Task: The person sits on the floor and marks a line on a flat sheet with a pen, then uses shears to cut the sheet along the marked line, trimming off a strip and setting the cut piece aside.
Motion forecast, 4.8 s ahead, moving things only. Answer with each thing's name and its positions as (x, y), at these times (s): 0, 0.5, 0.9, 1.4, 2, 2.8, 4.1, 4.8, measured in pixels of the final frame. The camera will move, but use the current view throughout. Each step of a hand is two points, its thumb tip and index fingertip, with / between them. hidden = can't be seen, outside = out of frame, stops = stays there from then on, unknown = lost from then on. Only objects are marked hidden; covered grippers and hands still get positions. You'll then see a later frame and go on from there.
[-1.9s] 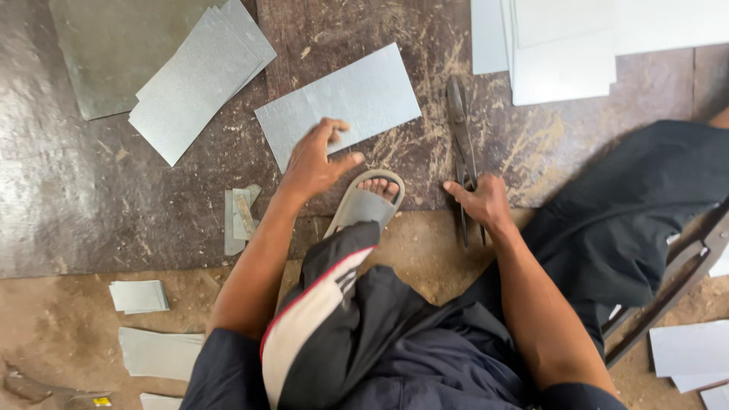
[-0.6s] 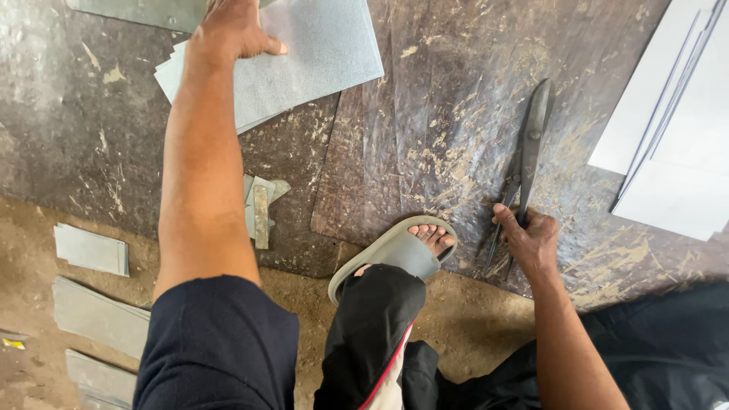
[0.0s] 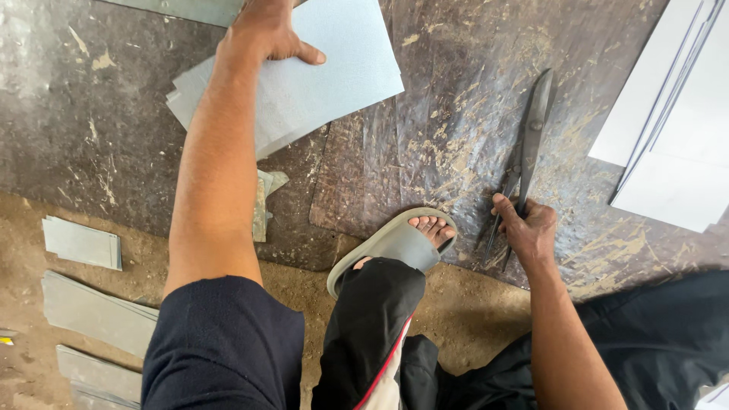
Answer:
stack of silver metal sheets: (290, 77) (379, 64) (563, 121) (474, 156) (497, 105) (476, 97) (467, 118) (475, 116)
long dark metal shears: (530, 148) (530, 148) (530, 148) (530, 148) (530, 148) (530, 148) (530, 148) (535, 174)
left hand: (326, 61)/outside (339, 42)/(324, 15) (474, 125)/(462, 91) (428, 122)/(419, 122) (441, 121)/(420, 99) (412, 134)/(406, 117) (422, 134)/(418, 125) (427, 134)/(429, 126)
right hand: (496, 198)/(498, 214) (503, 180)/(546, 140) (498, 133)/(512, 125) (470, 143)/(484, 138) (485, 130)/(485, 119) (476, 123)/(523, 100) (470, 152)/(506, 111) (498, 223)/(513, 222)

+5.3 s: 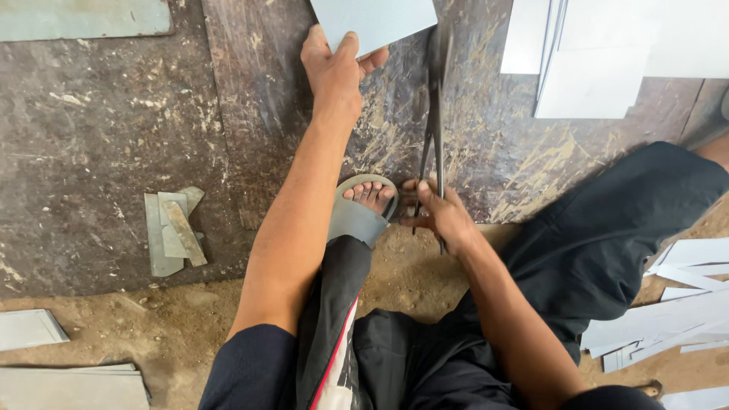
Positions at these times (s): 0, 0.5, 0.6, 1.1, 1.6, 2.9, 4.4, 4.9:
stack of silver metal sheets: (374, 18) (377, 17) (379, 24) (378, 24) (378, 22) (379, 32) (298, 76) (300, 74)
long dark metal shears: (436, 120) (430, 124) (430, 121) (428, 117) (426, 116) (426, 112) (404, 131) (402, 131)
left hand: (352, 28)/(352, 19) (364, 45)/(362, 39) (367, 47)/(364, 41) (365, 50)/(365, 46) (367, 49)/(364, 45) (366, 51)/(365, 46) (253, 69)/(243, 39) (257, 67)/(258, 50)
right hand: (420, 185)/(407, 190) (418, 183)/(404, 186) (418, 183)/(404, 187) (416, 179)/(405, 178) (410, 176)/(407, 197) (411, 154)/(409, 188) (436, 159)/(440, 162) (439, 162)/(461, 169)

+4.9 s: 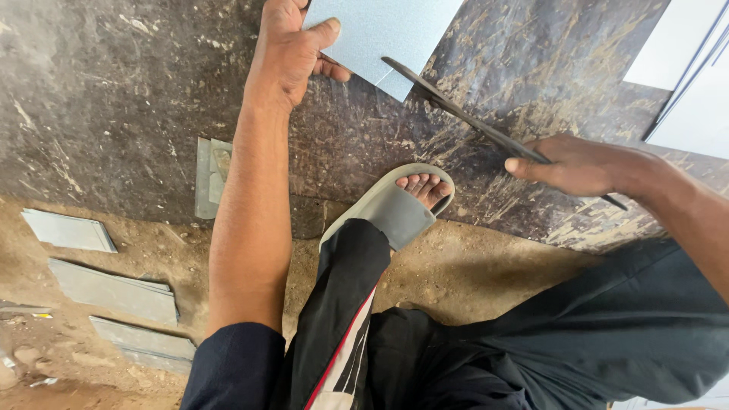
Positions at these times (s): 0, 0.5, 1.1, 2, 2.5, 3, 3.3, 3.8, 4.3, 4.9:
stack of silver metal sheets: (382, 36) (379, 29) (382, 28) (398, 31) (470, 39) (462, 47) (460, 49) (454, 43) (467, 45) (511, 92)
long dark metal shears: (481, 125) (480, 118) (478, 116) (555, 156) (588, 135) stops
small jagged metal offcut: hidden hidden hidden (420, 90) (517, 82) (522, 69) (522, 70) (539, 97) stops
small square metal offcut: hidden hidden hidden hidden hidden hidden hidden (484, 86) (518, 91) (518, 90)
left hand: (336, 21)/outside (335, 17)/outside (340, 20)/outside (355, 35)/(359, 13) (439, 51)/(437, 34) (440, 56)/(436, 32) (439, 55)/(437, 32) (418, 38)/(420, 21) (430, 75)/(428, 64) outside
right hand: (511, 167)/(531, 176) (512, 156)/(552, 175) (507, 151)/(537, 164) (563, 216)/(546, 222) (518, 81)/(516, 86) (539, 44)/(530, 59) (538, 35)/(534, 61) (569, 77)/(577, 67) (501, 129)/(512, 112) (497, 175)/(484, 179)

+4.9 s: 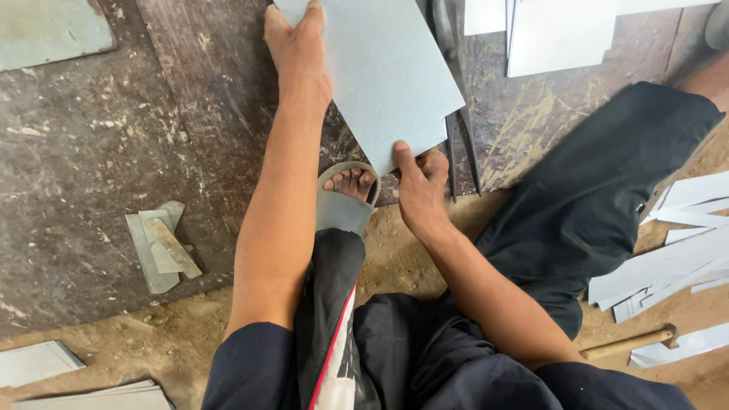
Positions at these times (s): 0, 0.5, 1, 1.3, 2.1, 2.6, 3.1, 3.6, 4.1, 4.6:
stack of silver metal sheets: (382, 71) (257, 119) (236, 145) (236, 125) (229, 103) (228, 103) (232, 97) (228, 94) (230, 55) (244, 36)
long dark metal shears: (456, 97) (456, 97) (456, 97) (456, 97) (456, 97) (456, 97) (456, 97) (452, 76) (428, 108) (426, 125)
left hand: outside (182, 137)/(189, 140) (176, 144)/(134, 144) (161, 148)/(118, 141) (171, 141)/(115, 124) (169, 141)/(93, 125) (290, 136)/(316, 140) (309, 112)/(313, 98) (310, 45)/(315, 29) (330, 42)/(341, 33)
right hand: (401, 141)/(396, 151) (359, 116)/(363, 122) (371, 137)/(359, 127) (354, 114)/(349, 105) (341, 119)/(356, 73) (347, 127)/(351, 82) (351, 121)/(352, 73) (436, 134)/(462, 120) (425, 153)/(424, 177) (422, 180)/(413, 167)

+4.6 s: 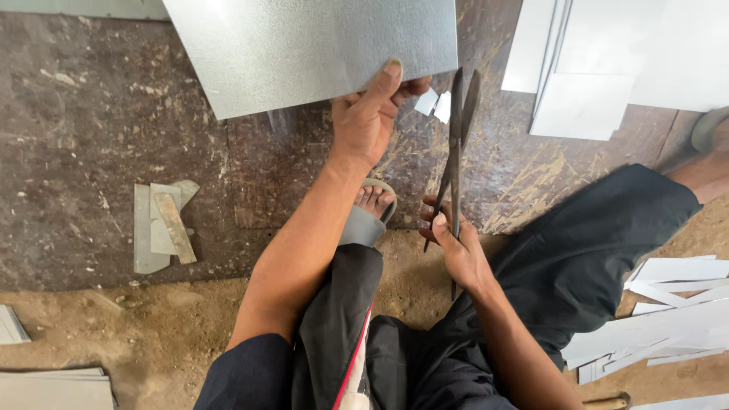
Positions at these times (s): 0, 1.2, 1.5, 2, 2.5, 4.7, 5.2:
stack of silver metal sheets: (317, 48) (312, 12) (307, 30) (302, 33) (323, 18) hidden hidden
long dark metal shears: (454, 165) (433, 126) (429, 127) (425, 120) (430, 178) (390, 133) (397, 133)
left hand: (395, 72)/(404, 67) (405, 70)/(407, 51) (398, 84)/(403, 79) (391, 82)/(389, 72) (298, 1)/outside unknown
right hand: (438, 214)/(428, 200) (419, 171)/(422, 189) (421, 181)/(414, 185) (416, 173)/(414, 188) (439, 230)/(428, 205) (403, 183)/(409, 190) (402, 186)/(409, 183)

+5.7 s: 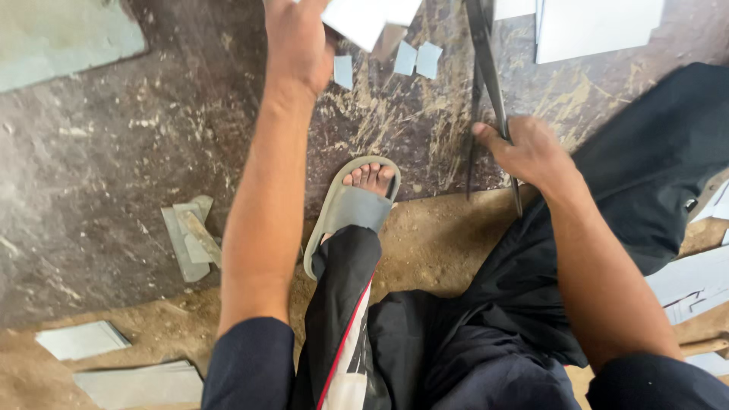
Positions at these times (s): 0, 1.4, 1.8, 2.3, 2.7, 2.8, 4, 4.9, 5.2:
stack of silver metal sheets: (364, 16) (204, 35) (262, 51) (310, 47) (294, 114) (285, 115) (334, 55) (344, 71) (345, 69)
long dark metal shears: (487, 74) (486, 52) stops
left hand: outside (261, 44)/(239, 44) (307, 74)/(288, 63) (325, 96)/(310, 62) (259, 98)/(269, 102) (253, 107)/(260, 113) (317, 105)/(309, 90) (346, 125)/(296, 88) (313, 112)/(317, 105)
right hand: (482, 135)/(491, 137) (348, 107)/(340, 85) (422, 53)/(409, 53) (414, 79)/(419, 93) (416, 125)/(413, 124) (412, 133)/(406, 126) (371, 87)/(379, 88) (393, 109)/(406, 64) (388, 109)/(404, 61)

